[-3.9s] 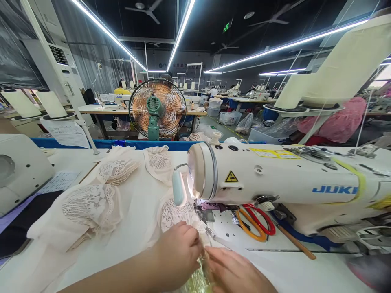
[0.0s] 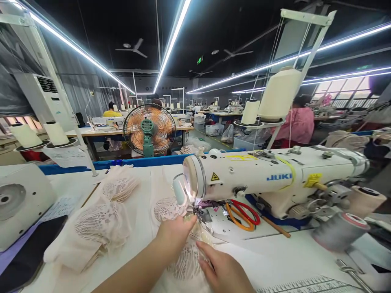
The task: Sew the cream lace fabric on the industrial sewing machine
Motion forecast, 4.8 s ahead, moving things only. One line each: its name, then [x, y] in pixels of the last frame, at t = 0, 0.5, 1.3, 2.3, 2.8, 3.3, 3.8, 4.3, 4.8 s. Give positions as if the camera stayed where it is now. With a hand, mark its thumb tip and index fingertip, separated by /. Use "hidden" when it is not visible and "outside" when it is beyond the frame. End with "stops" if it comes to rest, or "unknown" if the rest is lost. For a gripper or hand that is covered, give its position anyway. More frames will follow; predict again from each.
cream lace bra panel: [186, 248] [192, 242] [184, 232] [184, 227] [182, 227] [180, 227] [185, 232] stops
left hand: [175, 248]/[191, 221] [183, 239]/[194, 218] [199, 242]/[200, 229] [207, 250]/[201, 224] [207, 245]/[202, 223] [204, 246]/[202, 229] [206, 254]/[200, 238] [208, 256]/[206, 229] [207, 254]/[202, 227]
right hand: [207, 259]/[196, 244] [211, 255]/[203, 229] [208, 263]/[202, 232] [210, 261]/[201, 241] [208, 250]/[201, 226] [211, 256]/[203, 228] [216, 267]/[206, 240] [221, 269]/[206, 238] [221, 267]/[203, 241]

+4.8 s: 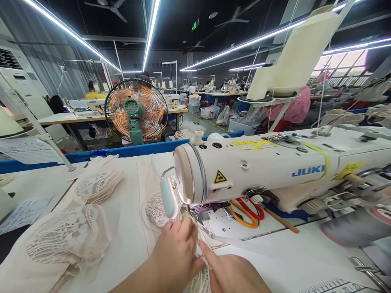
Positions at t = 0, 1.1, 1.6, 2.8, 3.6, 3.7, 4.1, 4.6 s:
cream lace bra panel: [177, 234] [174, 232] [175, 234] [190, 242] [191, 241] [191, 241] [189, 235] [183, 237]
left hand: [203, 262]/[197, 228] [203, 250]/[197, 222] [204, 246]/[196, 223] [184, 237]/[187, 229] [183, 238]/[192, 233] [182, 238]/[191, 233] [180, 229]/[187, 224] [193, 267]/[182, 225]
right hand: [219, 275]/[198, 242] [216, 261]/[197, 233] [215, 252]/[199, 229] [214, 258]/[198, 229] [215, 257]/[198, 229] [215, 255]/[197, 228] [213, 242]/[205, 241] [221, 283]/[207, 262]

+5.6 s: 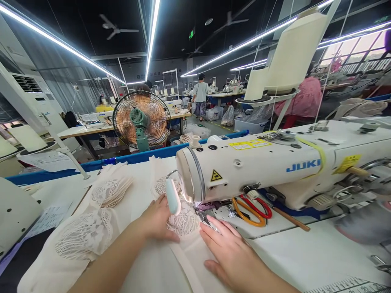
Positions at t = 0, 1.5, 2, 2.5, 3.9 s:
cream lace bra panel: [185, 224] [184, 221] [188, 223] [187, 222] [182, 209]
right hand: [212, 258]/[199, 231] [212, 266]/[203, 243] unknown

